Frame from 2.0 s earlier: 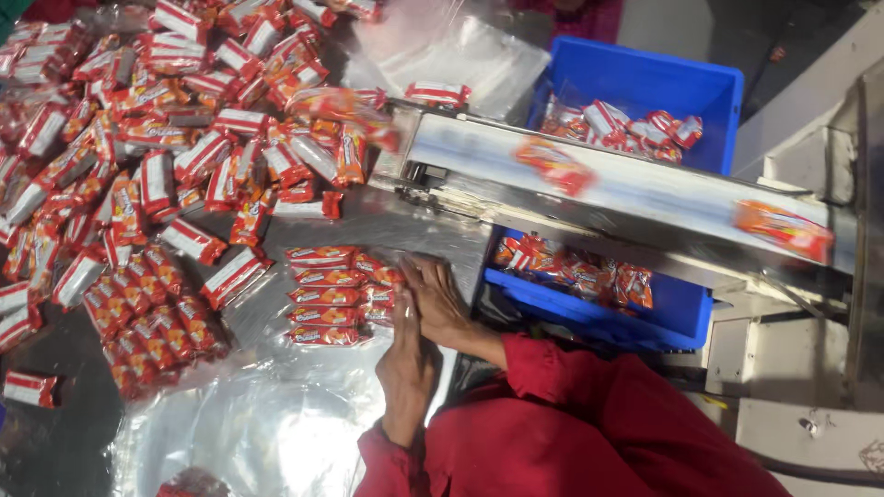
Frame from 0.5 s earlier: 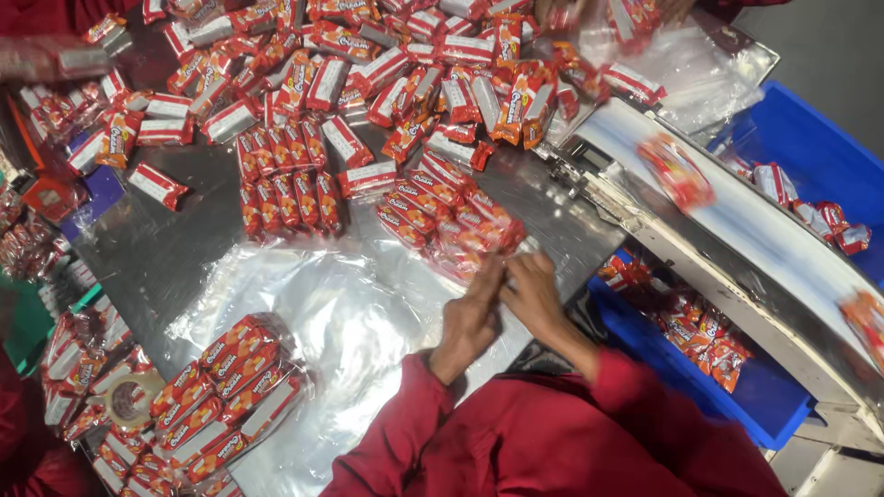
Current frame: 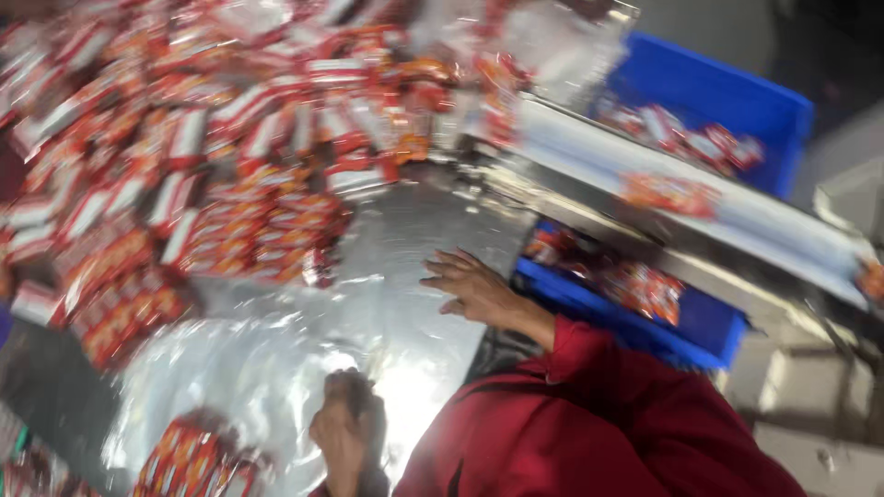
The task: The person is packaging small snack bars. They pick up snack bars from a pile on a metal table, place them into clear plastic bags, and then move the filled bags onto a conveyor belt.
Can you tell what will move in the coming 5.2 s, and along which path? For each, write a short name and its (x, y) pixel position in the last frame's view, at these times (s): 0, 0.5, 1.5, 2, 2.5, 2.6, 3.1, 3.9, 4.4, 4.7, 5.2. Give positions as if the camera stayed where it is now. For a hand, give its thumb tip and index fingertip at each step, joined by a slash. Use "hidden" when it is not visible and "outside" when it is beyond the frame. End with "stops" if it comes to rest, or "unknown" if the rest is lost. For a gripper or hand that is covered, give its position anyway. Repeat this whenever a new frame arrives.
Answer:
clear plastic bag of snack bars: hidden hidden (325, 339) (311, 355) (297, 351) (296, 360) (398, 258) (408, 253) (396, 246) (380, 262) (405, 257)
bunch of orange snack bars: hidden (592, 159) (422, 245) (331, 361) (370, 372) (367, 364) (407, 262) (393, 232) stops
bunch of orange snack bars: hidden hidden hidden hidden hidden hidden hidden (524, 145) (437, 283) (416, 306) (376, 266)
left hand: (370, 388)/(358, 369) (372, 377)/(370, 361) (366, 360)/(362, 351) (364, 354)/(350, 343) (334, 394)/(288, 346) (355, 396)/(321, 340) (431, 310)/(422, 285) (426, 303)/(411, 273) (434, 316)/(400, 270) (433, 317)/(412, 279) (448, 330)/(442, 287)
right hand: (443, 303)/(422, 271) (581, 184)/(593, 143) (452, 268)/(434, 218) (375, 372)/(365, 315) (405, 347)/(379, 339) (395, 350)/(387, 326) (428, 292)/(450, 284) (506, 142)/(524, 121) (451, 297)/(441, 262) (433, 317)/(427, 274) (491, 299)/(486, 275)

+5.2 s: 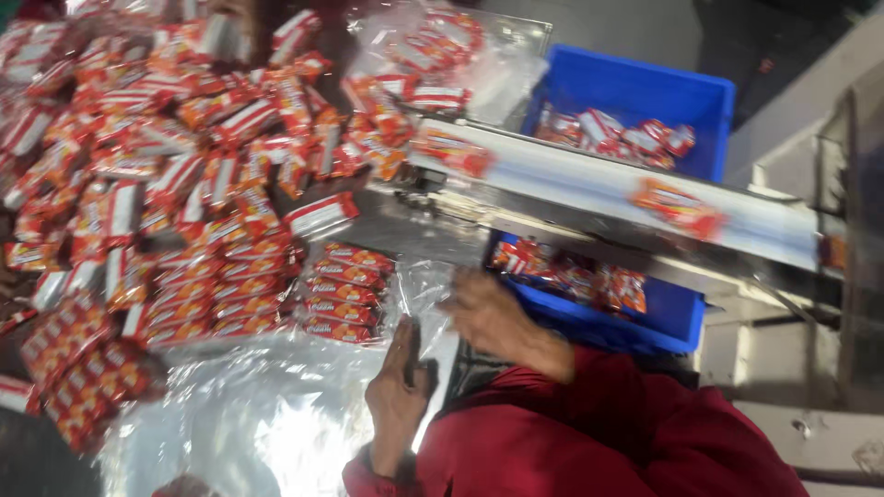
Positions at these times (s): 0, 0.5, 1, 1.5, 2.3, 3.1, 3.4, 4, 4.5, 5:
clear plastic bag of snack bars: (366, 297) (364, 291) (363, 292) (351, 283) (356, 268) (352, 290) (335, 286) (345, 275) (345, 273) (348, 298)
bunch of orange snack bars: hidden (519, 160) (468, 166) (414, 310) (385, 272) (385, 272) (385, 272) (385, 272) hidden hidden
bunch of orange snack bars: hidden hidden hidden hidden (552, 170) (408, 327) (374, 311) (390, 305) hidden hidden
left hand: (418, 363)/(406, 321) (408, 354)/(374, 301) (404, 355)/(399, 309) (411, 347)/(389, 296) (407, 331)/(415, 310) (391, 351)/(374, 321) (393, 341)/(370, 314) (402, 339)/(379, 311) (401, 346)/(378, 303) (430, 357)/(413, 315)
right hand: (457, 324)/(449, 302) (505, 187)/(497, 152) (479, 206)/(483, 137) (430, 329)/(418, 280) (487, 203)/(492, 157) (422, 347)/(425, 317) (389, 311)/(400, 284) (457, 185)/(454, 130) (420, 332)/(417, 308) (430, 300)/(430, 296)

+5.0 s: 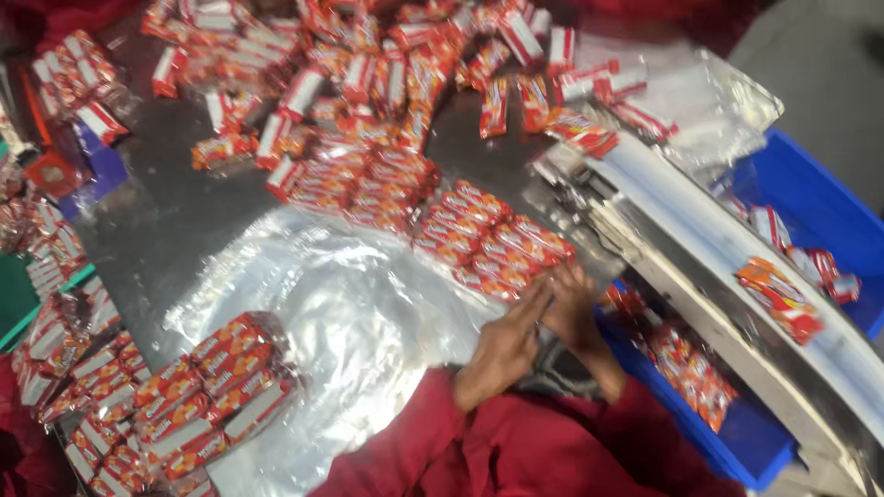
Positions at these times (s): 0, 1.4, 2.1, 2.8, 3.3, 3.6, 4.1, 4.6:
clear plastic bag of snack bars: (490, 242) (336, 157) stops
clear plastic bag of snack bars: hidden hidden hidden (417, 245) (448, 250) (457, 240) (490, 249) (531, 253)
bunch of orange snack bars: hidden (803, 165) (874, 181) (559, 254) (509, 291) (542, 278) (636, 301) (609, 266)
left hand: (533, 335)/(545, 292) (463, 330)/(465, 325) (471, 338)/(472, 336) (417, 276)/(417, 273) (473, 316)/(471, 266) (509, 341)/(537, 290) (464, 295)/(460, 254) (526, 327)/(535, 302)
right hand: (540, 288)/(542, 285) (646, 199)/(698, 141) (689, 216)/(728, 172) (507, 298)/(515, 250) (487, 312)/(482, 296) (517, 301)/(514, 259) (557, 320)/(529, 274) (543, 276)/(551, 242)

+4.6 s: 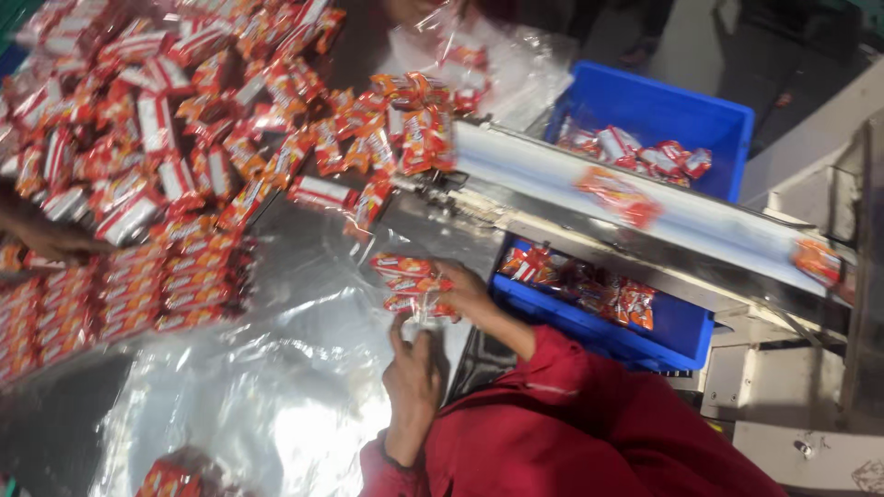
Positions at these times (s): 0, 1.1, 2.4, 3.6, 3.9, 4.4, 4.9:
clear plastic bag of snack bars: (401, 283) (433, 274) (383, 284) (366, 281) (380, 281) (379, 285) (365, 285)
bunch of orange snack bars: (414, 286) (411, 234) (411, 234) (411, 234) (411, 234) hidden hidden
bunch of orange snack bars: hidden (464, 313) (351, 303) (351, 303) (351, 303) hidden hidden
bunch of orange snack bars: hidden hidden (500, 166) (401, 276) (415, 275) stops
bunch of orange snack bars: hidden hidden hidden hidden hidden (504, 178) (423, 324)
left hand: (429, 350)/(426, 324) (439, 338)/(421, 298) (435, 343)/(427, 288) (437, 332)/(423, 283) (427, 315)/(403, 277) (428, 353)/(426, 314) (431, 366)/(404, 310)
right hand: (426, 295)/(422, 260) (478, 325)/(456, 288) (517, 182)/(514, 152) (419, 289)/(430, 251) (529, 201)/(547, 153) (503, 207)/(515, 159) (433, 347)/(428, 305)

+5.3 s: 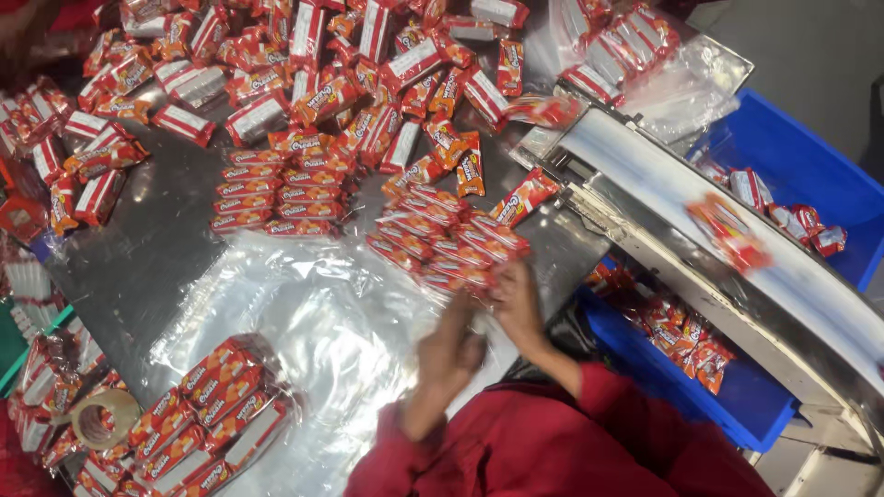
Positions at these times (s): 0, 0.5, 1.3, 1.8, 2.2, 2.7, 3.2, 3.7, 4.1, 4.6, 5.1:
clear plastic bag of snack bars: (445, 242) (308, 197) stops
clear plastic bag of snack bars: hidden hidden hidden hidden hidden (383, 290) (397, 273) (391, 267) (402, 284) (424, 278) (459, 245)
bunch of orange snack bars: (525, 197) (486, 200) (618, 157) (537, 197) (513, 242) (480, 258) (468, 258) (451, 280) (437, 278) (436, 281) (458, 238)
left hand: (481, 333)/(471, 292) (443, 352)/(434, 340) (433, 348)/(434, 341) (438, 354)/(443, 345) (425, 347)/(429, 345) (422, 312)/(419, 310) (437, 292)/(434, 291) (422, 309)/(414, 277) (395, 328)/(396, 313) (456, 350)/(456, 293) (474, 313)/(472, 279)
right hand: (476, 287)/(490, 264) (488, 238)/(467, 208) (612, 166)/(631, 134) (523, 226)/(534, 181) (502, 268)/(518, 222) (489, 280)/(486, 248) (473, 298)/(492, 237) (473, 310)/(454, 266) (453, 309)/(460, 255) (472, 310)/(467, 276) (591, 222)/(605, 200)

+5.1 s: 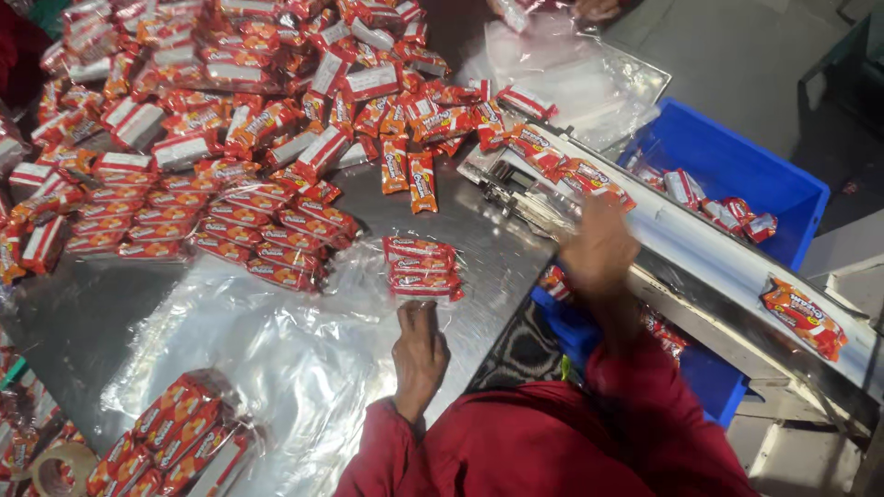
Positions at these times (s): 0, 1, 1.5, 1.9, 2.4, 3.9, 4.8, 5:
clear plastic bag of snack bars: (418, 269) (407, 272) (335, 271) (332, 284) (345, 274) (329, 287) (357, 267) (363, 267)
bunch of orange snack bars: (594, 184) (424, 309) (310, 289) hidden hidden hidden hidden hidden
bunch of red and white snack bars: hidden hidden hidden (306, 152) (290, 157) (451, 315) (399, 272) (399, 272)
red and white snack bar: hidden hidden hidden hidden hidden hidden (355, 214) (369, 154)
left hand: (437, 335)/(433, 302) (433, 341)/(413, 299) (416, 332)/(404, 279) (368, 324)/(358, 286) (370, 317)/(363, 289) (391, 341)/(378, 292) (415, 342)/(411, 315) (415, 348)/(411, 302)
right hand: (543, 240)/(554, 217) (448, 317)/(448, 284) (369, 298)/(363, 268) (344, 186)/(321, 169) (300, 188)/(290, 158) (473, 311)/(442, 285) (373, 228)/(351, 207) (375, 179)/(366, 154)

